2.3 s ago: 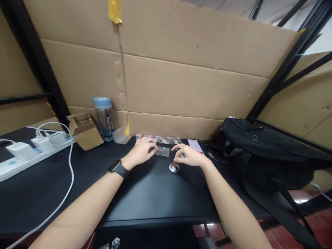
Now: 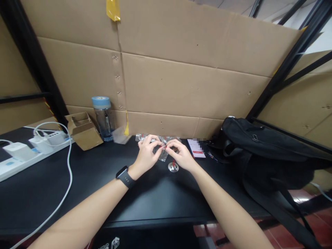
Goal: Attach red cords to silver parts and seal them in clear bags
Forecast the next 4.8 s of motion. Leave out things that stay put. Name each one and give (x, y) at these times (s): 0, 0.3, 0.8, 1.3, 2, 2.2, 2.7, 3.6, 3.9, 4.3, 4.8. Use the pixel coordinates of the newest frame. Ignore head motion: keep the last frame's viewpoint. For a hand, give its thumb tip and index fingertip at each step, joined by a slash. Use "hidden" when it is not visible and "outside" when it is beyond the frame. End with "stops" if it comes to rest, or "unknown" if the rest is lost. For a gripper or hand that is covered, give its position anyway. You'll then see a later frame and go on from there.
silver disc with red cord: (173, 167) (173, 167) (173, 167) (173, 167) (173, 167) (173, 167) (173, 169) (169, 156) (163, 145) stops
silver disc: (165, 147) (164, 152) (174, 152) (180, 155) (181, 155) (180, 156) (182, 166) (182, 164) (174, 142) (172, 141) (166, 144)
small clear bag: (163, 156) (163, 156) (163, 156) (166, 158) (164, 150) (164, 148) stops
short red cord: (164, 147) (169, 149) (176, 150) hidden hidden hidden (183, 164) (182, 160) (176, 140) (174, 140) (168, 144)
left hand: (163, 147)/(163, 147) (162, 146)/(165, 145) (159, 151)/(161, 153) (157, 158)/(162, 160) (161, 161)/(165, 159) (163, 162)/(168, 156) (172, 168)/(173, 167) (166, 154)/(166, 155) (161, 147)/(162, 148) (159, 143)/(160, 143) (163, 146)/(162, 146)
right hand: (167, 149)/(167, 150) (167, 154)/(168, 157) (178, 150)/(178, 153) (182, 152)/(183, 154) (183, 152)/(184, 154) (182, 153)/(184, 154) (184, 163)/(186, 164) (185, 163)/(184, 163) (178, 142)/(177, 144) (176, 141)/(177, 143) (168, 145)/(168, 147)

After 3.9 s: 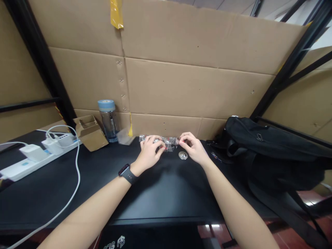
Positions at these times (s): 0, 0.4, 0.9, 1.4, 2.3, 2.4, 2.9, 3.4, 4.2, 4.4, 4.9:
silver disc with red cord: (167, 146) (166, 143) (167, 145) (167, 148) (180, 144) (182, 143) (181, 155) (180, 160) (175, 158) (174, 158) (170, 156)
silver disc: (177, 142) (175, 142) (169, 145) (169, 148) (182, 144) (184, 143) (183, 154) (181, 160) (176, 157) (175, 158) (171, 156)
small clear bag: (169, 149) (169, 149) (169, 149) (169, 149) (169, 149) (168, 149) (170, 154) (170, 154) (168, 155) (169, 155) (170, 158)
short red cord: (179, 141) (177, 141) (171, 145) (170, 149) (185, 144) (187, 143) (184, 154) (181, 158) hidden hidden hidden
left hand: (165, 148)/(165, 148) (163, 144)/(163, 144) (166, 147)/(166, 147) (165, 149)/(165, 150) (165, 158)/(167, 153) (166, 160)/(168, 156) (170, 169)/(175, 163) (168, 171)/(176, 167) (167, 171)/(176, 169) (167, 171)/(176, 169) (163, 169)/(170, 169)
right hand: (181, 143)/(180, 145) (179, 141)/(180, 144) (172, 146)/(172, 148) (170, 149)/(170, 141) (178, 147)/(177, 139) (180, 147)/(179, 139) (181, 159)/(179, 156) (180, 166)/(180, 162) (176, 161)/(176, 158) (174, 160)/(176, 156) (169, 157)/(170, 150)

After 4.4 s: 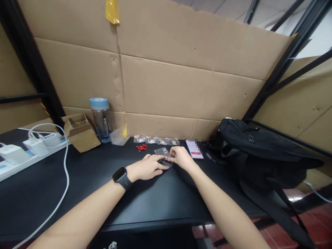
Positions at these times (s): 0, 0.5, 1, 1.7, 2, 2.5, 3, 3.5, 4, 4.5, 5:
silver disc with red cord: (169, 159) (165, 156) (164, 154) (163, 154) (162, 156) (162, 154) (144, 136) (145, 138) (142, 137) hidden hidden
silver disc: (170, 159) (166, 156) (165, 154) (164, 154) (163, 156) (163, 154) (145, 136) (146, 138) (143, 137) hidden hidden
silver disc: (178, 156) (178, 156) (178, 156) (178, 156) (178, 156) (178, 156) (178, 156) (178, 156) (178, 156) (178, 155) (164, 147)
small clear bag: (164, 156) (165, 159) (164, 157) (163, 153) (162, 156) (162, 155) (145, 136) (147, 138) (142, 138) stops
short red cord: hidden hidden hidden hidden hidden hidden hidden hidden hidden (144, 145) (160, 149)
left hand: (162, 172)/(170, 170) (158, 170)/(165, 170) (160, 158)/(159, 158) (155, 155)/(158, 151) (158, 156)/(160, 156) (159, 156)/(159, 156) (143, 136)/(142, 137) (143, 139)/(141, 140) (143, 147)/(142, 148) (145, 146)/(144, 146) (160, 149)/(160, 150)
right hand: (169, 160)/(171, 156) (164, 158)/(165, 151) (170, 157)/(170, 158) (169, 155)/(165, 152) (166, 158)/(162, 155) (166, 152)/(166, 155) (172, 147)/(173, 149) (177, 156)/(175, 150) (178, 160)/(175, 154) (177, 160)/(175, 153) (164, 155)/(165, 143)

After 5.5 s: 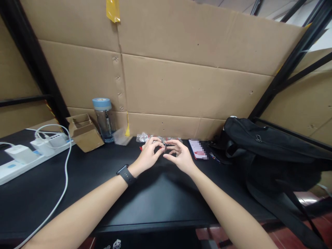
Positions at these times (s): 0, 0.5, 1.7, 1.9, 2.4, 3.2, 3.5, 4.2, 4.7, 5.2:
silver disc: (165, 147) (164, 148) (165, 148) (166, 148) (167, 149) (168, 157) (166, 161) (168, 163) stops
silver disc: hidden hidden hidden hidden hidden hidden hidden (180, 156) (173, 147) (163, 149)
short red cord: (163, 147) (162, 147) hidden hidden (165, 149) (168, 154) (168, 159) (169, 162) stops
short red cord: hidden hidden hidden hidden hidden hidden hidden (148, 149) (160, 151) (160, 149)
left hand: (163, 148)/(164, 149) (162, 149)/(163, 149) (161, 150)/(163, 150) (162, 149)/(164, 150) (165, 149)/(165, 151) (167, 157)/(168, 155) (147, 146)/(153, 145) (150, 152)/(149, 152) (162, 153)/(160, 152) (165, 151)/(165, 151)
right hand: (164, 156)/(167, 144) (164, 156)/(170, 147) (164, 155)/(169, 147) (164, 155)/(170, 147) (164, 157)/(170, 150) (170, 152)/(169, 153) (169, 157)/(170, 159) (182, 161)/(177, 154) (174, 154)/(172, 145) (164, 157)/(164, 146)

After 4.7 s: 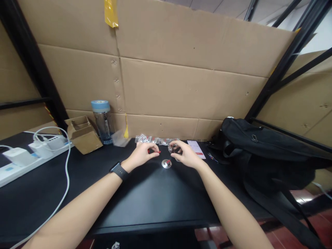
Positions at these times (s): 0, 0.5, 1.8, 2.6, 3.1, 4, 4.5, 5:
silver disc: (167, 164) (167, 164) (167, 164) (166, 164) (165, 164) (166, 146) (165, 148) (163, 150)
silver disc: (172, 148) (162, 150) (163, 149) (159, 164) (157, 165) (162, 144) (163, 149) (162, 150)
short red cord: (168, 163) (168, 163) (168, 163) (168, 161) (167, 161) (170, 146) (167, 150) (165, 155)
short red cord: (158, 152) (159, 150) (162, 152) (162, 159) (157, 161) (157, 144) (161, 149) (161, 149)
left hand: (160, 154)/(159, 153) (163, 152)/(163, 152) (163, 152)/(162, 155) (162, 159)/(161, 160) (158, 160)/(156, 164) (160, 144)/(161, 146) (162, 149)/(162, 149) (162, 148)/(162, 148)
right hand: (173, 155)/(170, 146) (163, 158)/(163, 147) (165, 153)/(165, 156) (166, 159)/(164, 158) (169, 161)/(167, 163) (170, 146)/(169, 148) (166, 149)/(166, 145) (166, 151)/(164, 143)

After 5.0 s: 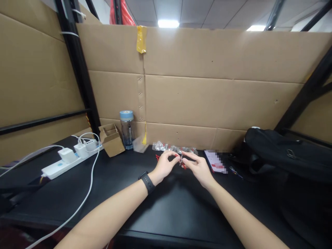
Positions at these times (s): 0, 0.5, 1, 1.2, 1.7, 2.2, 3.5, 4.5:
silver disc: (182, 160) (182, 163) (184, 160) (184, 160) (188, 160) (196, 156) (197, 171) (187, 167)
silver disc: (181, 160) (181, 163) (183, 160) (182, 159) (187, 159) (194, 156) (196, 171) (186, 167)
small clear bag: hidden hidden hidden hidden hidden (151, 139) (183, 166) (182, 168)
left hand: (180, 158)/(180, 158) (179, 160)/(180, 161) (184, 165)/(183, 161) (183, 165)/(181, 162) (147, 151)/(144, 149) (153, 142)/(153, 143) (182, 179)/(189, 176) (180, 181)/(189, 182)
right hand: (186, 161)/(183, 153) (184, 161)/(183, 154) (186, 158)/(184, 153) (183, 162)/(183, 154) (187, 160)/(187, 152) (191, 157)/(192, 149) (197, 179)/(195, 174) (185, 167)/(187, 161)

